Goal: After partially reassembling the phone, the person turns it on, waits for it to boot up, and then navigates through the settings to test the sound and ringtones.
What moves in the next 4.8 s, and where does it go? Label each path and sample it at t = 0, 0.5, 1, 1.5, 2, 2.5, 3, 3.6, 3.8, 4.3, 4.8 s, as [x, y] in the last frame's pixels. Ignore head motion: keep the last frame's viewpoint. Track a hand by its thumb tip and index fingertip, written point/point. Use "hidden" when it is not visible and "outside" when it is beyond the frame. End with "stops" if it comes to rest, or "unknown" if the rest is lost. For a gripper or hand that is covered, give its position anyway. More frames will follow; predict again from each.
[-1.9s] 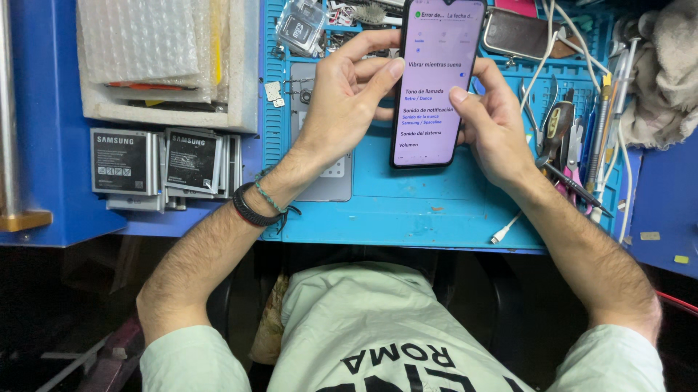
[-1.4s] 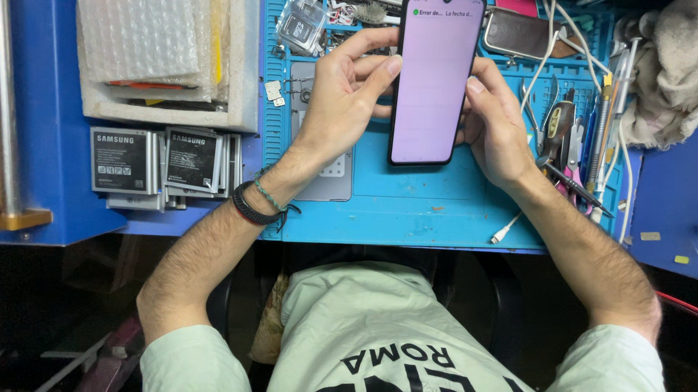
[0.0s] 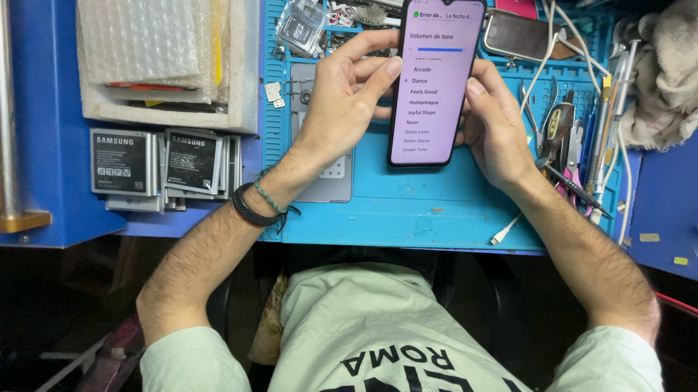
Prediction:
right hand: [470, 84]/[449, 78] [469, 85]/[449, 75] [450, 95]/[450, 79] [438, 114]/[446, 74] [440, 107]/[450, 79] [439, 110]/[449, 76] [451, 99]/[452, 76] [440, 107]/[448, 76] [453, 99]/[452, 76] [456, 95]/[450, 77] [456, 94]/[449, 73]

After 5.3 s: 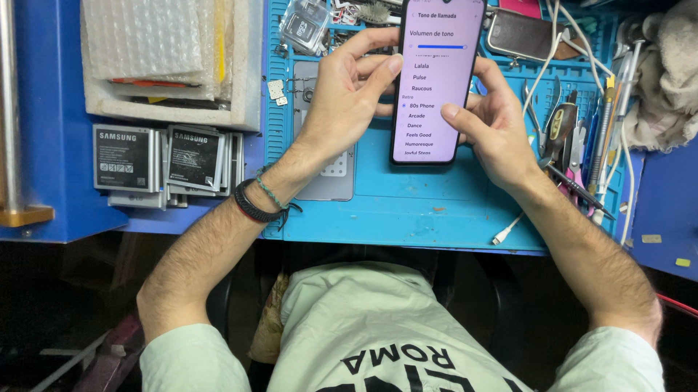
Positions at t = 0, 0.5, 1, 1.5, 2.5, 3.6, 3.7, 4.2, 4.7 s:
black smartphone: [434, 78] [427, 74] [426, 70] stops
left hand: [401, 60]/[409, 39] [395, 55]/[402, 32] [394, 51]/[399, 31] [393, 52]/[398, 24] [390, 50]/[396, 22] [387, 50]/[392, 16] stops
right hand: [446, 108]/[450, 69] [442, 117]/[447, 66] [430, 128]/[444, 66] [441, 115]/[447, 64] [425, 133]/[444, 58] [427, 134]/[444, 59] [424, 135]/[444, 58] [436, 122]/[444, 57] [435, 123]/[445, 57]

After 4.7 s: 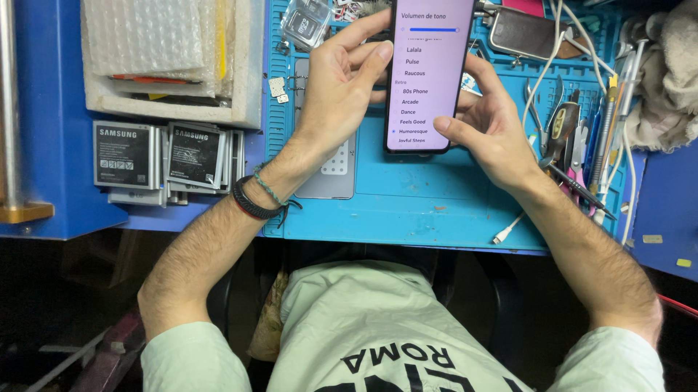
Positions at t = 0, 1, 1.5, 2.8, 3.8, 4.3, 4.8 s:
right hand: [437, 121]/[448, 55] [445, 104]/[448, 59] [440, 109]/[448, 61] [427, 129]/[446, 60] [433, 121]/[446, 56] [427, 130]/[445, 59] [423, 138]/[446, 56]

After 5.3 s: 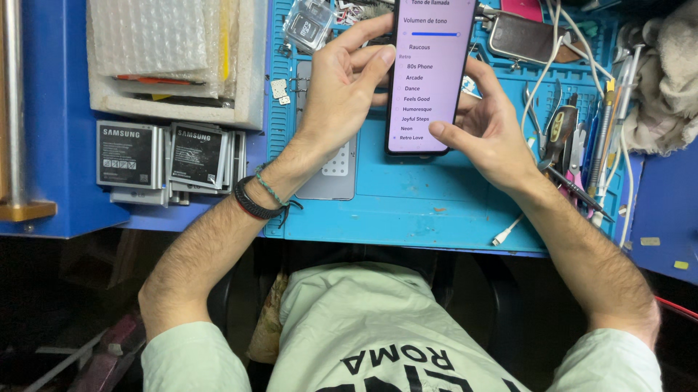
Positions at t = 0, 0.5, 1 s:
right hand: [432, 127]/[446, 59] [440, 111]/[447, 65] [439, 113]/[446, 64]

